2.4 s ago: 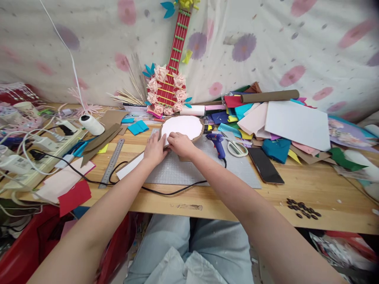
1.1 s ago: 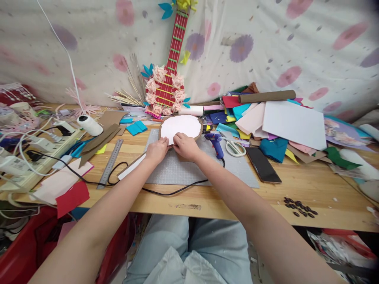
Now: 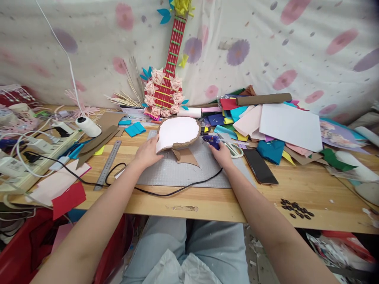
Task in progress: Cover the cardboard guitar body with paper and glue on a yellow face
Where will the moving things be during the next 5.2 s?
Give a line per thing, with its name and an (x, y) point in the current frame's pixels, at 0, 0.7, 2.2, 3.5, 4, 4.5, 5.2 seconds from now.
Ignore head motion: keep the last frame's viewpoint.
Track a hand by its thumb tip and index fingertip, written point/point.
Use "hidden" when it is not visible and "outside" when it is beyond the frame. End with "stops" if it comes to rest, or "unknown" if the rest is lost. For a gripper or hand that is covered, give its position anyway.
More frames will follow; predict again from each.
blue hot glue gun: (213, 141) (192, 141) (188, 143) (192, 143) (193, 142) (196, 143) (202, 143)
right hand: (210, 144)/(213, 146) (188, 144)/(191, 149) (184, 147)/(186, 147) (187, 147)/(190, 144) (189, 146)/(192, 143) (192, 147)/(194, 145) (198, 147)/(199, 146)

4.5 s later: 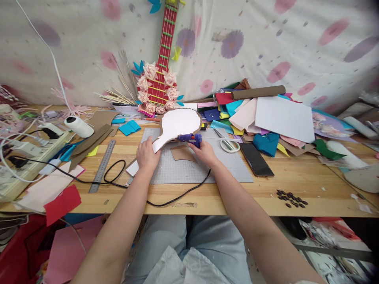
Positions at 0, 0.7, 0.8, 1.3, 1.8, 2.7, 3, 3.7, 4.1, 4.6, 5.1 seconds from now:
blue hot glue gun: (192, 139) (199, 139) (198, 139) (201, 138) (222, 131) (217, 138) stops
left hand: (159, 150)/(152, 136) (159, 150)/(152, 136) (159, 150)/(152, 136) (159, 150)/(151, 137) (156, 150)/(150, 136) (164, 147)/(154, 130) (164, 145)/(156, 130) (165, 144)/(156, 133) (169, 145)/(159, 132) (169, 142)/(160, 133) (170, 141)/(161, 133)
right hand: (188, 143)/(191, 141) (195, 143)/(196, 142) (194, 144)/(196, 142) (197, 143)/(199, 141) (215, 133)/(214, 137) (201, 152)/(210, 150) (174, 148)/(177, 141) (174, 139)/(173, 137) stops

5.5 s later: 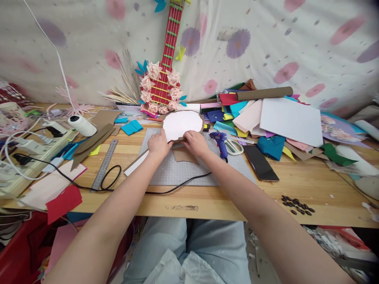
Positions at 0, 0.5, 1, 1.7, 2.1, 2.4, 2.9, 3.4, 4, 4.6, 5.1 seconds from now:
left hand: (172, 142)/(163, 134) (179, 142)/(179, 140) (179, 141)/(176, 139) (177, 141)/(177, 136) (176, 141)/(176, 136) (174, 139)/(176, 135) (173, 143)/(176, 134) (172, 142)/(174, 133) (172, 144)/(175, 134) (165, 154)/(158, 132) (165, 151)/(157, 132)
right hand: (183, 142)/(183, 139) (184, 141)/(186, 141) (181, 143)/(184, 137) (182, 142)/(183, 133) (180, 142)/(182, 132) (180, 140)/(182, 132) (180, 140)/(182, 132) (183, 139)/(182, 133) stops

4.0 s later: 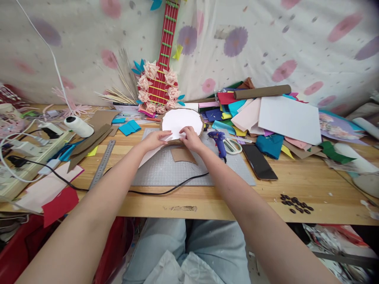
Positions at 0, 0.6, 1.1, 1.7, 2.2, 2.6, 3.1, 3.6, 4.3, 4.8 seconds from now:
cardboard guitar body covered in white paper: (179, 125) (180, 126) (179, 125) (179, 125) (179, 126) (179, 126) (179, 126) (177, 126) (177, 127) (164, 107)
left hand: (170, 144)/(173, 134) (163, 154)/(156, 131) (163, 151)/(155, 132) (165, 147)/(158, 135) (164, 146)/(157, 136) (162, 145)/(157, 137) (164, 143)/(157, 137) (155, 136)/(157, 133) (151, 138)/(150, 134) (153, 137)/(142, 126)
right hand: (181, 139)/(179, 134) (181, 139)/(180, 135) (181, 139)/(180, 135) (182, 139)/(180, 135) (181, 139)/(179, 135) (181, 139)/(179, 135) (181, 138)/(179, 136) (192, 133)/(193, 137) (205, 149)/(211, 155) (227, 145)/(228, 147)

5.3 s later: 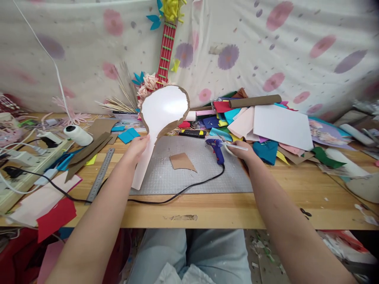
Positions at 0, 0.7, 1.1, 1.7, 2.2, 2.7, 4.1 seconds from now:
cardboard guitar body covered in white paper: (162, 111) (124, 135) (120, 143) (121, 141) (121, 142) stops
white-handled scissors: (233, 147) (178, 151) (172, 154) (175, 153) stops
left hand: (151, 134)/(150, 138) (154, 151)/(150, 151) (156, 154)/(151, 154) stops
right hand: (227, 147)/(231, 149) (176, 156)/(182, 150) (173, 159)/(179, 153) (174, 158)/(181, 152) (173, 157)/(181, 150) (173, 156)/(180, 148) (178, 154)/(181, 147)

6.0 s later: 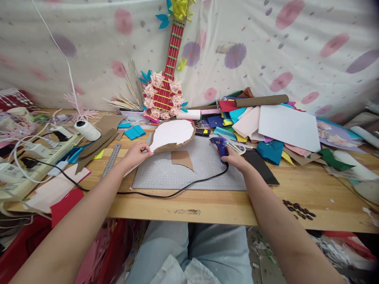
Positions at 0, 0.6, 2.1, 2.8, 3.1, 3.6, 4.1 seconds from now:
blue hot glue gun: (222, 144) (223, 143) (205, 132) (177, 139) (175, 141) (179, 139) (175, 140)
left hand: (153, 153)/(149, 154) (138, 140)/(140, 142) (163, 149)/(148, 137) (165, 154)/(154, 140) stops

